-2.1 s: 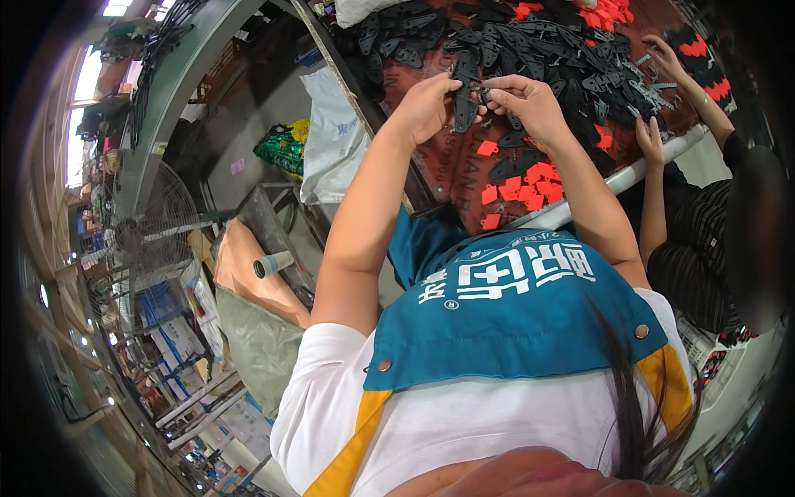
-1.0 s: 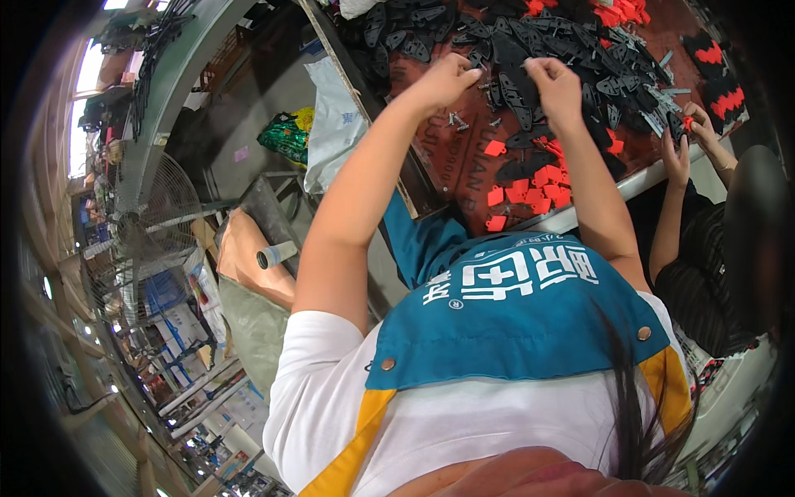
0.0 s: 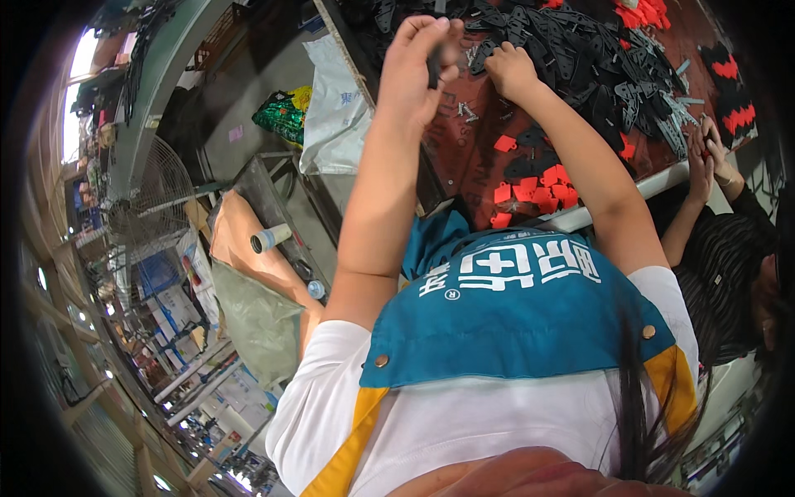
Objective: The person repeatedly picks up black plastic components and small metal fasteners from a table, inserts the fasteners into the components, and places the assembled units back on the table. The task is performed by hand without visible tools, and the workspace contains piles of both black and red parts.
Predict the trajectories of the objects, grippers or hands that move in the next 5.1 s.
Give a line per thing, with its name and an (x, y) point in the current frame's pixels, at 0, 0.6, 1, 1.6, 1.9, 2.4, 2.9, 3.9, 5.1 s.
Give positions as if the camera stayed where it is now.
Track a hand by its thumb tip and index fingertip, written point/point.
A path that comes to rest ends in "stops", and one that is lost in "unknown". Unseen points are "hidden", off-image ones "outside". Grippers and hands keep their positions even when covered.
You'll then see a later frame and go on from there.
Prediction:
black plastic component: (435, 62) (465, 79) (464, 78) (462, 79) (462, 78) (463, 82) (476, 83) hidden hidden
black plastic component: hidden hidden hidden hidden hidden hidden hidden (483, 59) (473, 82)
left hand: (440, 25)/(437, 26) (490, 79)/(486, 68) (488, 77)/(482, 68) (487, 74)/(483, 70) (486, 76)/(480, 72) (485, 72)/(478, 74) (474, 73)/(473, 44) (475, 50)/(459, 31) (471, 58)/(484, 64)
right hand: (498, 72)/(496, 69) (502, 79)/(495, 78) (505, 71)/(505, 98) (509, 67)/(501, 80) (498, 69)/(499, 83) (502, 74)/(499, 72) (504, 69)/(501, 70) (575, 52)/(569, 54) (508, 72)/(503, 68)

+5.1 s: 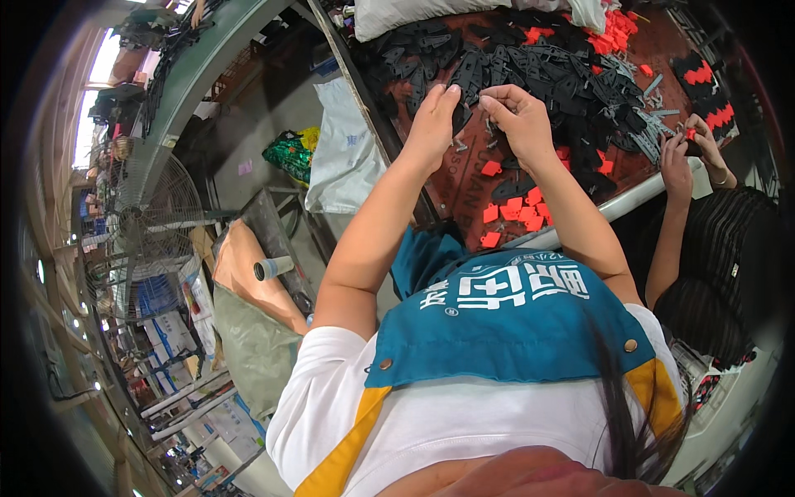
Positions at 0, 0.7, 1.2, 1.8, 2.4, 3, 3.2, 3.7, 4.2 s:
black plastic component: (457, 109) (478, 104) hidden hidden hidden hidden hidden hidden hidden
black plastic component: hidden hidden (415, 64) (447, 85) (476, 105) (496, 108) (499, 124) hidden hidden
black plastic component: hidden hidden hidden hidden hidden hidden hidden (395, 68) (447, 74)
small metal fasteners: (478, 101) (489, 106) (556, 83) (498, 97) (486, 106) hidden hidden hidden hidden
left hand: (454, 88)/(466, 94) (474, 95)/(469, 110) (447, 80)/(425, 72) (445, 77)/(455, 70) (471, 100)/(471, 86) (480, 100)/(475, 90) (439, 96)/(422, 75) (398, 87)/(394, 74) (456, 79)/(448, 67)
right hand: (485, 98)/(481, 96) (493, 102)/(489, 111) (559, 88)/(547, 87) (515, 103)/(508, 93) (493, 111)/(491, 106) (514, 94)/(512, 106) (567, 85)/(557, 89) (500, 139)/(502, 135) (499, 129)/(499, 124)

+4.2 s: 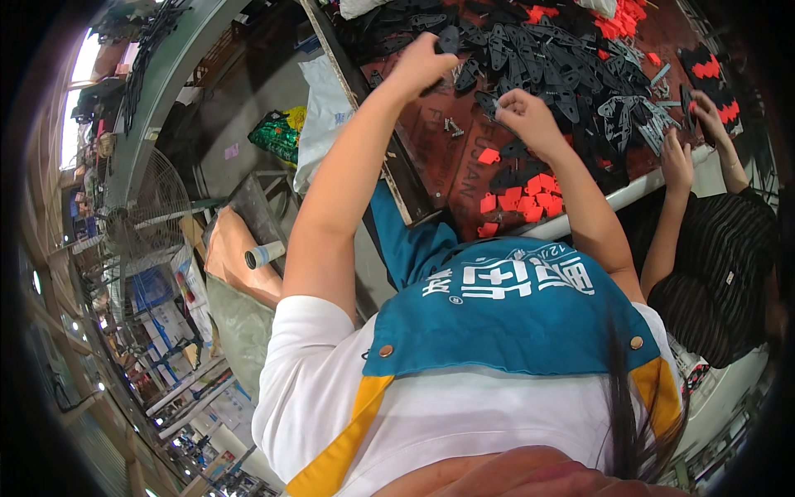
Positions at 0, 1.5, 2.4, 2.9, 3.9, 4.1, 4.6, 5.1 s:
black plastic component: (442, 55) (479, 101) (494, 112) (466, 102) (461, 106) stops
left hand: (453, 61)/(443, 47) (507, 124)/(493, 108) (508, 121)/(488, 108) (492, 106)/(477, 96) stops
right hand: (499, 114)/(498, 109) (513, 109)/(515, 127) (517, 98)/(507, 102) (505, 106)/(501, 107) (504, 104)/(506, 117) (500, 106)/(503, 116) (506, 107)/(507, 117) (502, 104)/(496, 117)

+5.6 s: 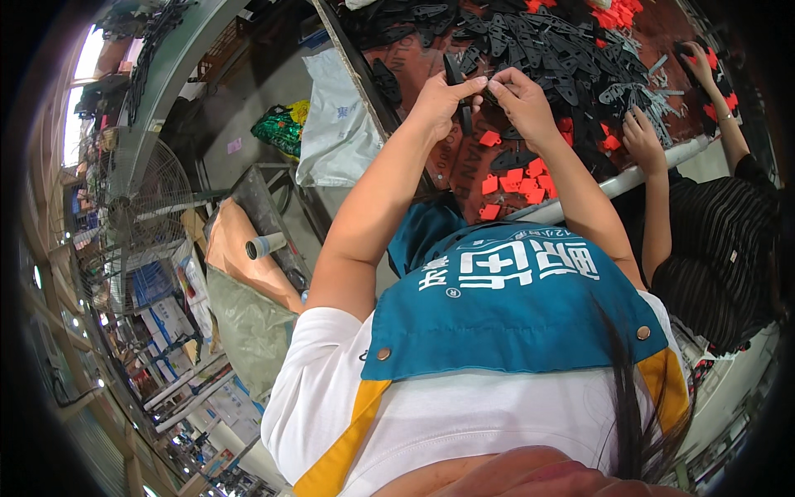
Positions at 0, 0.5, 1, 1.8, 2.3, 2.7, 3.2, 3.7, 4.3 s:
black plastic component: (386, 83) (386, 83) (386, 83) (461, 95) (517, 110) (517, 111) (487, 101) (484, 101) (478, 99)
small metal fasteners: (488, 82) (486, 86) (484, 89) hidden hidden hidden (505, 86) (493, 84) (485, 82)
left hand: (483, 80)/(474, 80) (462, 71)/(471, 74) (466, 71)/(474, 74) (412, 79)/(389, 60) (530, 98)/(532, 94) (540, 113)/(533, 104) (489, 63)/(497, 80) (481, 56)/(499, 78) (469, 52)/(490, 75)
right hand: (492, 84)/(492, 86) (494, 90)/(494, 91) (491, 88)/(487, 90) (546, 87)/(534, 86) (573, 63)/(553, 58) (562, 62)/(539, 61) (515, 86)/(510, 81) (499, 87)/(497, 87) (487, 90)/(488, 88)

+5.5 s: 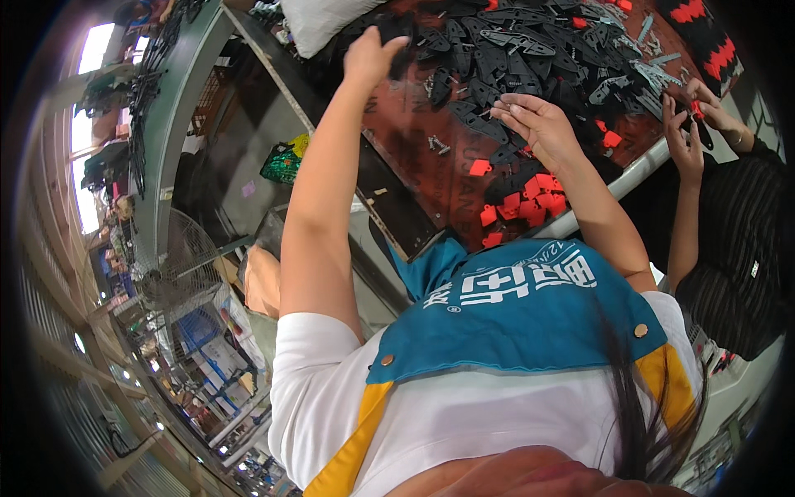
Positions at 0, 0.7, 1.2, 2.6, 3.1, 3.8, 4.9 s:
black plastic component: (397, 47) (467, 132) (482, 122) hidden hidden hidden hidden
black plastic component: hidden hidden hidden (383, 93) (395, 92) (370, 89) (438, 171)
small metal fasteners: hidden hidden hidden hidden (432, 88) (433, 100) (450, 133)
left hand: (402, 44)/(387, 45) (470, 102)/(464, 114) (485, 94)/(474, 98) (383, 114)/(368, 100) (392, 107)/(380, 97) (384, 86)/(370, 80) (441, 130)/(442, 127)
right hand: (515, 106)/(503, 97) (487, 123)/(480, 115) (493, 109)/(495, 115) (440, 98)/(430, 70) (443, 90)/(434, 82) (439, 100)/(444, 95) (459, 137)/(453, 136)

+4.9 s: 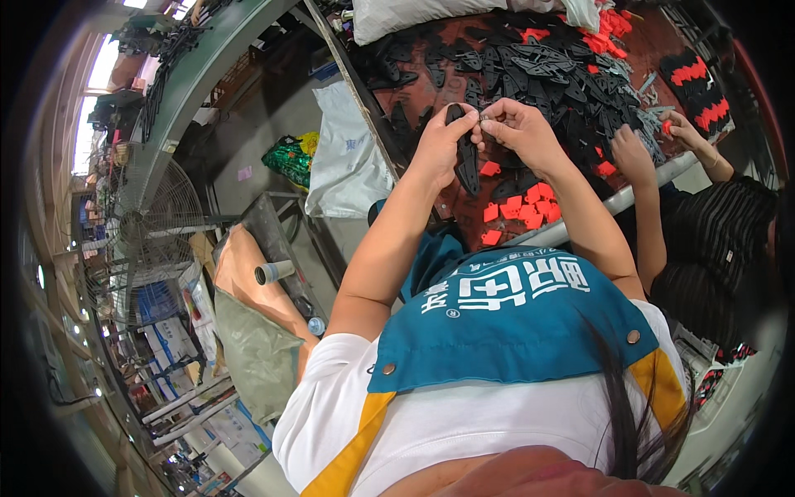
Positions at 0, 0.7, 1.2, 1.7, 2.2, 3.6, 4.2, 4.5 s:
black plastic component: (463, 149) (469, 132) (467, 130) (481, 127) hidden hidden hidden hidden
black plastic component: (401, 124) (401, 124) (401, 124) (401, 124) hidden (478, 123) (499, 129) hidden
left hand: (474, 113)/(475, 113) (453, 112)/(460, 101) (458, 104)/(464, 98) (479, 106)/(484, 104) (434, 136)/(414, 123) (475, 116)/(477, 112) (487, 123)/(474, 117) (481, 173)/(473, 164)
right hand: (488, 123)/(483, 122) (487, 124)/(482, 123) (485, 126)/(486, 130) (497, 122)/(495, 129) (537, 112)/(534, 103) (496, 127)/(495, 125) (536, 79)/(544, 79) (432, 89)/(428, 79)

